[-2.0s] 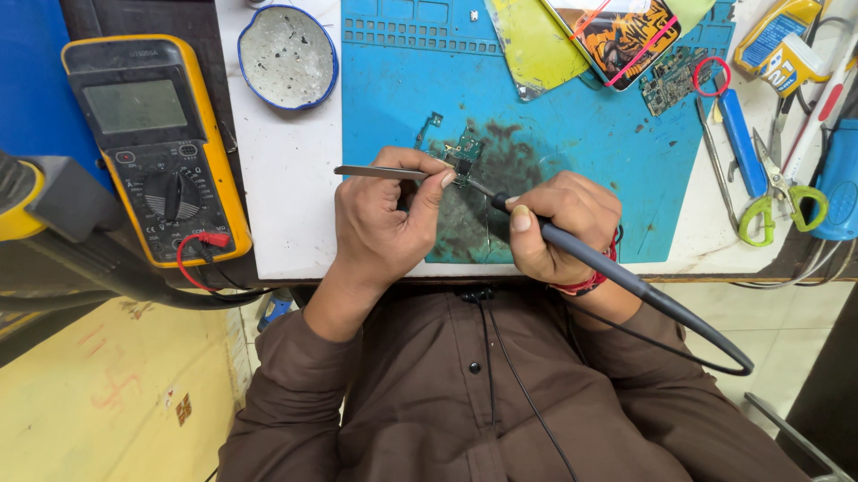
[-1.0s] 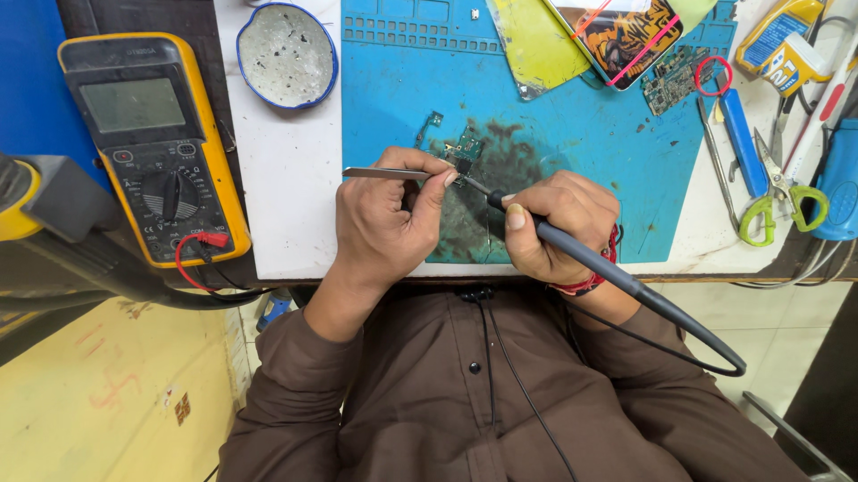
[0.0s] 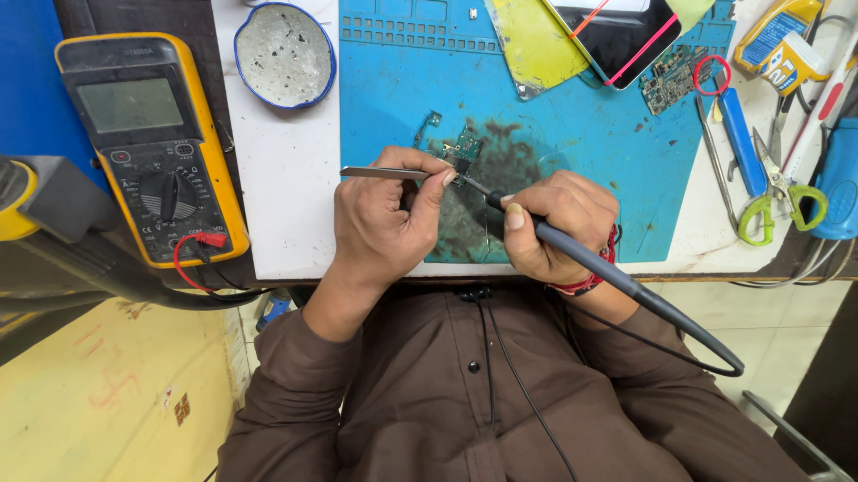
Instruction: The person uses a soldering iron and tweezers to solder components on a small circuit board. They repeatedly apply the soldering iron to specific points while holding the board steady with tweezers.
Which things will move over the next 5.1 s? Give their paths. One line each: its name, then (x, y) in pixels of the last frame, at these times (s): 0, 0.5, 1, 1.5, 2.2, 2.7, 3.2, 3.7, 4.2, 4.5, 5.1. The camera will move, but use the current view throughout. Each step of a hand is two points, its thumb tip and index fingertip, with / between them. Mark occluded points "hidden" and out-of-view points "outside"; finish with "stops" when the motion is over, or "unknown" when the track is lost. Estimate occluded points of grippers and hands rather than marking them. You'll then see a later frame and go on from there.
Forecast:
grey soldering iron: (566, 244) (569, 243) (569, 241) (565, 243) (566, 242) (566, 244) (543, 223) (505, 197) (583, 235) (577, 235) (572, 234)
metal tweezers: (395, 174) (396, 173) (398, 173) (395, 174) (395, 173) (395, 173) (369, 173) (332, 169) (400, 177) stops
left hand: (447, 168)/(436, 167) (449, 169)/(437, 166) (450, 168)/(438, 165) (447, 167)/(437, 163) (448, 166)/(436, 163) (447, 167)/(435, 164) (429, 164)/(414, 153) (391, 156)/(370, 142) (453, 171)/(440, 159) stops
right hand: (513, 198)/(520, 202) (514, 199)/(524, 203) (512, 196)/(521, 200) (511, 199)/(520, 203) (510, 200)/(519, 203) (509, 198)/(519, 203) (499, 177)/(503, 158) (467, 175)/(479, 116) (536, 195)/(537, 195) (519, 193)/(532, 197) (517, 190)/(528, 195)

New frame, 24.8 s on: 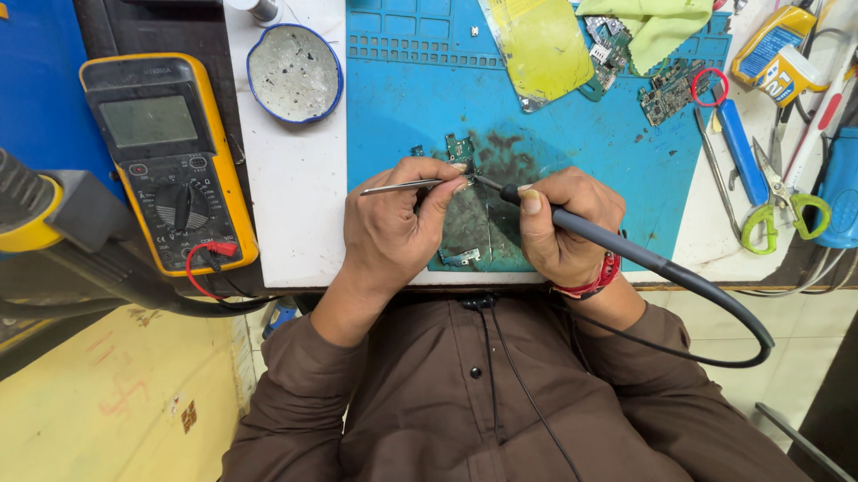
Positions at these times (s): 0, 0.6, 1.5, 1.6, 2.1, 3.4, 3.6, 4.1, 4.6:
grey soldering iron: (590, 230) (591, 232) (588, 232) (591, 232) (590, 233) (588, 234) (588, 233) (576, 225) (493, 202)
metal tweezers: (416, 185) (415, 185) (413, 185) (414, 185) (414, 184) (414, 185) (414, 184) (400, 178) (301, 176)
left hand: (463, 178)/(449, 170) (464, 178)/(451, 172) (460, 177)/(449, 170) (461, 178)/(450, 170) (460, 178)/(449, 169) (460, 177)/(448, 169) (460, 178)/(448, 170) (448, 175)/(437, 163) (355, 145)/(339, 124)
right hand: (526, 187)/(537, 196) (527, 187)/(537, 195) (528, 188)/(538, 194) (528, 188)/(538, 195) (527, 187)/(537, 195) (525, 188)/(538, 196) (526, 187)/(538, 196) (524, 185)/(532, 170) (463, 189)/(468, 146)

